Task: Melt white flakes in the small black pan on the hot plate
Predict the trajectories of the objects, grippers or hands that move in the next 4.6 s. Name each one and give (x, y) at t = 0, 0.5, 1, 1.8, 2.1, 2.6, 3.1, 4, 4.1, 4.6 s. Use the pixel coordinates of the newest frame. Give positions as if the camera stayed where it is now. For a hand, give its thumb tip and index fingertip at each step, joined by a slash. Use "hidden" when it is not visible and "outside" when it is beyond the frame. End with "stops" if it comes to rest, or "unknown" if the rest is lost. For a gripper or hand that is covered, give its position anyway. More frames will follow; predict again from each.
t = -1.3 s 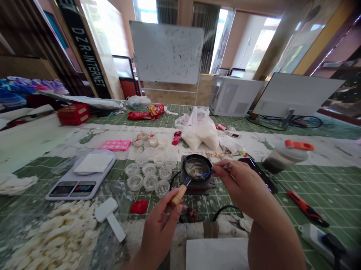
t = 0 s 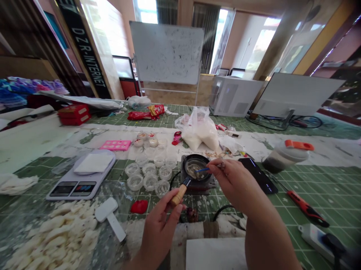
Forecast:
thin blue stirring spoon: (205, 169) (210, 171) (205, 169) (206, 159) (201, 164) (208, 172) (214, 161) (204, 169) (216, 167) (206, 173)
right hand: (213, 167)/(209, 169) (218, 166)/(216, 171) (216, 165)/(213, 169) (214, 161)/(210, 163) (212, 163)/(208, 166) (215, 166)/(212, 171) (221, 160)/(218, 163) (218, 166)/(214, 170) (220, 164)/(218, 169) (216, 165)/(213, 170)

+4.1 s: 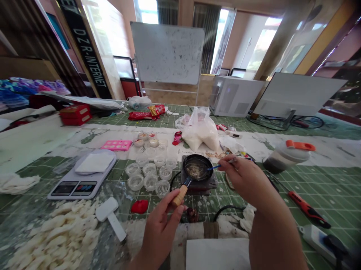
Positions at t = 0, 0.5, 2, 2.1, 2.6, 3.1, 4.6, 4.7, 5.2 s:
thin blue stirring spoon: (216, 167) (206, 172) (219, 154) (211, 163) (220, 166) (236, 167) (232, 163) (219, 169) (245, 200)
left hand: (180, 208)/(178, 191) (180, 207)/(178, 191) (178, 209)/(176, 192) (179, 210)/(176, 192) (180, 212)/(178, 194) (181, 214)/(181, 195) (185, 217)/(184, 197) (184, 217)/(185, 198) (175, 198)/(187, 204)
right hand: (220, 164)/(217, 169) (215, 165)/(213, 170) (231, 150)/(228, 153) (227, 156)/(223, 157) (235, 161)/(231, 160) (246, 166)/(244, 165) (241, 154)/(244, 163) (231, 156)/(234, 165) (263, 183)/(264, 194)

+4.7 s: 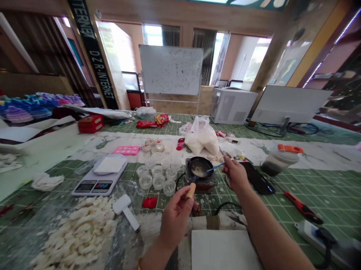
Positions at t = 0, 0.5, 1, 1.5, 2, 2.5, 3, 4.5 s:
small black pan with wooden handle: (200, 168) (200, 168) (206, 167) (183, 152) (144, 146) (147, 148) (149, 148) (156, 143)
thin blue stirring spoon: (218, 167) (238, 189) (241, 193) (237, 192) (225, 193) (222, 190) (223, 189) (228, 189)
left hand: (191, 199)/(191, 187) (184, 186)/(193, 191) (197, 179)/(201, 191) (174, 169)/(174, 179) (140, 160)/(139, 166) (146, 160)/(145, 166) (149, 159)/(147, 165) (154, 159)/(149, 165)
right hand: (227, 156)/(230, 163) (250, 174)/(252, 183) (247, 180)/(246, 189) (243, 180)/(242, 189) (234, 182)/(234, 187) stops

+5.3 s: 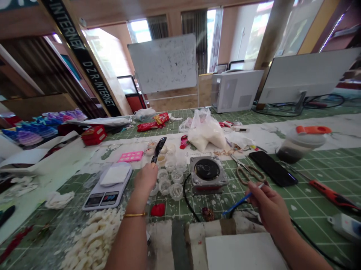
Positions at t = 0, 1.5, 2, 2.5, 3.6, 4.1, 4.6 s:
thin blue stirring spoon: (239, 203) (258, 221) stops
crumpled white tissue: hidden (268, 203) (282, 211) (205, 173) (212, 156) (207, 169) (203, 160)
right hand: (248, 184)/(250, 192) (274, 229)/(261, 211) (293, 211)/(285, 202) (210, 170)/(207, 169) (217, 154)/(216, 155) (216, 170)/(211, 169) (206, 162)/(205, 162)

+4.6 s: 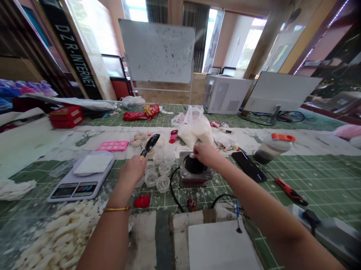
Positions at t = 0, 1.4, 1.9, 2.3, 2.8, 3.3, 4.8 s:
small black pan with wooden handle: (152, 143) hidden (165, 138) (188, 145) (189, 151) (190, 147) (181, 143)
crumpled white tissue: (193, 154) (189, 158) (201, 144) (190, 134) (189, 138) (196, 136) (204, 147)
right hand: (196, 157)/(194, 157) (193, 159)/(190, 160) (203, 152)/(199, 145) (197, 143)/(188, 135) (197, 145)/(188, 137) (200, 141)/(194, 133) (208, 149)/(207, 142)

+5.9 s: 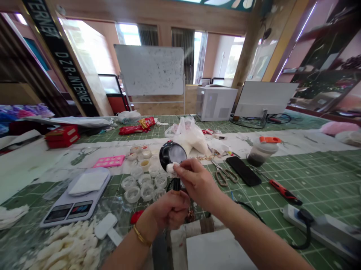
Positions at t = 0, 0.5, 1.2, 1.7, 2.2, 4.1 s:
small black pan with wooden handle: (173, 157) (177, 156) (176, 152) (190, 157) (187, 168) (69, 188)
crumpled white tissue: (171, 169) (170, 171) (199, 184) (246, 205) (264, 217) hidden
left hand: (188, 208)/(178, 209) (191, 208)/(177, 211) (190, 194)/(178, 204) (185, 185)/(172, 189) (185, 188)/(176, 197) (67, 205)/(55, 220)
right hand: (183, 167)/(173, 162) (176, 175)/(167, 169) (208, 181)/(202, 172) (256, 214)/(251, 204) (274, 221)/(268, 214) outside/(149, 269)

